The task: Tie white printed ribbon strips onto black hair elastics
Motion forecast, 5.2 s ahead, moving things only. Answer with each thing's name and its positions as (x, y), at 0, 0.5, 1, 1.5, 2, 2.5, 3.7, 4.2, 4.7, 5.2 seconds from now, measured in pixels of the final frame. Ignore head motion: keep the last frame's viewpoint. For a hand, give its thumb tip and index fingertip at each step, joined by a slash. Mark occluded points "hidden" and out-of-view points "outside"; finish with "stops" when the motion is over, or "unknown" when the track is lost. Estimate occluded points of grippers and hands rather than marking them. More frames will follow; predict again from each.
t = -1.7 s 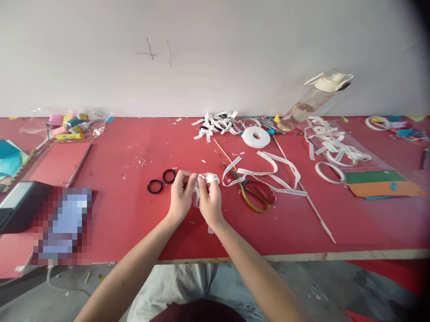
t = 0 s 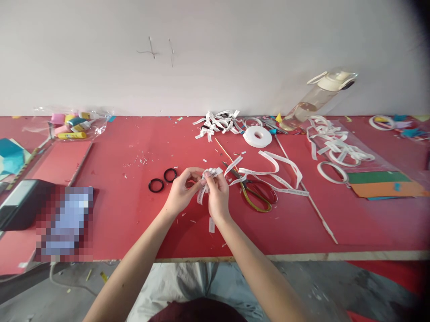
white printed ribbon strip: (230, 170) (230, 170) (230, 170) (230, 170) (230, 170) (230, 170) (223, 173) (201, 183) (224, 174) (202, 173)
black hair elastic: (171, 175) (171, 175) (171, 175) (171, 175) (171, 175) (171, 175) (171, 175) (171, 175) (171, 175) (182, 181)
left hand: (205, 180)/(204, 174) (210, 186)/(205, 180) (204, 176)/(202, 179) (198, 172)/(196, 178) (200, 173)/(198, 179) (179, 180)/(181, 175) (197, 195)/(205, 193) (196, 190)/(203, 197) (198, 194)/(204, 212) (192, 185)/(199, 201)
right hand: (207, 172)/(205, 177) (212, 172)/(210, 177) (211, 172)/(207, 177) (213, 172)/(207, 179) (206, 172)/(204, 184) (211, 173)/(207, 178) (218, 183)/(214, 179) (195, 187)/(196, 181) (265, 148)/(270, 151) (198, 186)/(186, 181)

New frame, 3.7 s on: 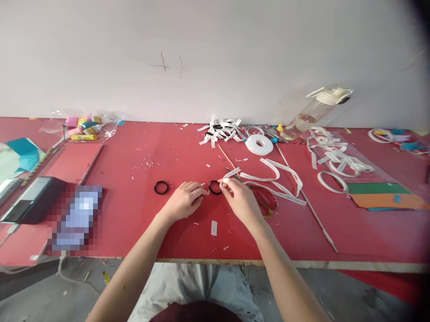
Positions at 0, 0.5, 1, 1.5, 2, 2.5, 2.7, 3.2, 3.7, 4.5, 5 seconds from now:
white printed ribbon strip: (228, 177) (209, 184) (230, 177) (210, 175) (206, 179) (208, 187) (205, 187) (203, 191) (205, 186) (211, 181) (210, 180)
black hair elastic: (177, 177) (177, 177) (177, 177) (187, 184) (195, 189) (197, 192) (195, 185) (194, 180) (187, 177) (200, 182) (202, 187)
left hand: (201, 198)/(208, 196) (201, 192)/(207, 199) (203, 195)/(208, 214) (198, 187)/(203, 203) (197, 186)/(199, 190) (194, 187)/(196, 187) (198, 184)/(196, 184) (188, 177)/(188, 176) (182, 174)/(182, 174) (206, 192)/(204, 201) (201, 188)/(202, 195)
right hand: (222, 187)/(217, 183) (201, 188)/(202, 183) (267, 155)/(272, 158) (203, 189)/(192, 183) (210, 178)/(204, 177) (206, 182)/(199, 181) (207, 182)/(200, 182) (202, 187)/(197, 189) (212, 179)/(206, 179) (213, 177)/(205, 173) (213, 176)/(206, 172)

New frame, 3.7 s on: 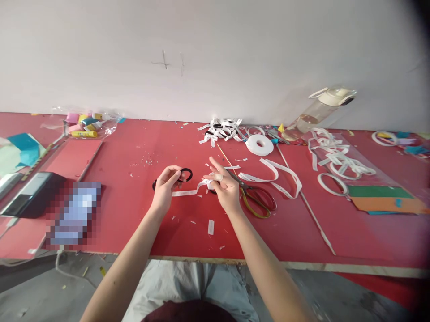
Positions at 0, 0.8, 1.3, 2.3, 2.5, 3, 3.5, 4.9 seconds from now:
white printed ribbon strip: (202, 184) (207, 180) (206, 179) (196, 188) (193, 193) (178, 197) (198, 197) (180, 186)
black hair elastic: (185, 175) (198, 181) (200, 186) hidden hidden hidden hidden (196, 188)
left hand: (180, 172)/(180, 172) (203, 191)/(201, 199) (199, 187)/(200, 193) (200, 207)/(205, 212) (199, 212)/(211, 216) (199, 190)/(209, 209) (212, 209)/(217, 208) (178, 169)/(193, 169)
right hand: (210, 178)/(204, 178) (211, 176)/(204, 172) (211, 175)/(204, 171) (201, 182)/(194, 182) (198, 184)/(192, 185) (196, 193)/(191, 193) (200, 183)/(194, 186) (188, 198)/(190, 207)

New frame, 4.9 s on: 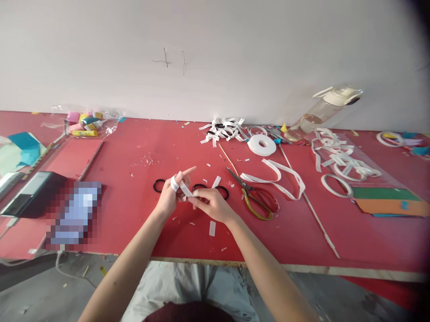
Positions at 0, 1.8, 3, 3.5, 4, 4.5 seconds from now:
white printed ribbon strip: (181, 186) (198, 192) (188, 202) (198, 197) (188, 194) (192, 188)
right hand: (189, 198)/(191, 208) (209, 176)/(205, 177) (195, 197)/(187, 190) (205, 182)/(199, 184) (200, 184)/(199, 186) (197, 186)/(200, 192)

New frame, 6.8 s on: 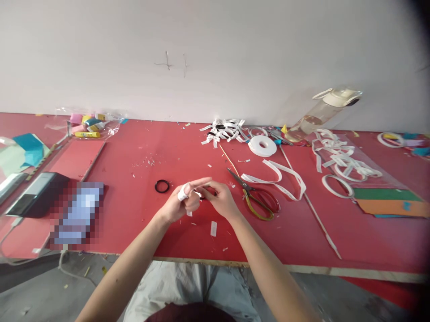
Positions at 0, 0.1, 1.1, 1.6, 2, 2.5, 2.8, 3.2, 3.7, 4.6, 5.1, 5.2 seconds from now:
white printed ribbon strip: (183, 193) (182, 190) (187, 185) (180, 183) (180, 183) (185, 184) (183, 185) (181, 186) (187, 192) (196, 190) stops
left hand: (194, 186)/(212, 184) (189, 179)/(206, 172) (195, 179)/(192, 165) (180, 170)/(189, 162) (181, 170)/(189, 162) (193, 177)/(192, 164) (190, 175)/(192, 164) (187, 176)/(198, 174) (194, 185)/(201, 172) (196, 195)/(202, 178) (198, 193)/(203, 178) (199, 193)/(203, 181)
right hand: (198, 189)/(198, 193) (199, 190)/(199, 195) (190, 198)/(188, 195) (193, 196)/(187, 194) (191, 198)/(188, 197) (190, 197)/(186, 197) (180, 213)/(174, 201) (183, 209)/(173, 193) (178, 223)/(174, 209) (206, 192)/(201, 191) (207, 186)/(202, 188) (209, 187)/(203, 185)

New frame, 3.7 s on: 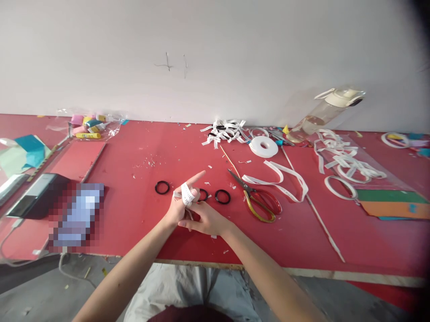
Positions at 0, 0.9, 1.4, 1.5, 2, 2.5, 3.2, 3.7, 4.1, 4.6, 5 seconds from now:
white printed ribbon strip: (187, 194) (196, 192) (196, 192) (196, 192) (198, 193) (203, 192) (189, 182) (191, 181) (186, 181) stops
left hand: (194, 187)/(201, 173) (197, 197)/(203, 180) (198, 195)/(203, 179) (199, 195)/(203, 183) (201, 194)/(203, 183) (209, 199)/(204, 196) (196, 190)/(202, 174) (196, 190)/(200, 175) (194, 186)/(199, 175) (198, 187)/(201, 178) (197, 189)/(201, 180)
right hand: (178, 225)/(174, 211) (206, 194)/(201, 193) (207, 188)/(202, 190) (209, 189)/(203, 187) (213, 185)/(210, 183) (212, 182)/(209, 180) (198, 192)/(196, 187) (198, 189)/(197, 190) (197, 189)/(195, 193) (196, 193)/(195, 194) (198, 193)/(195, 188)

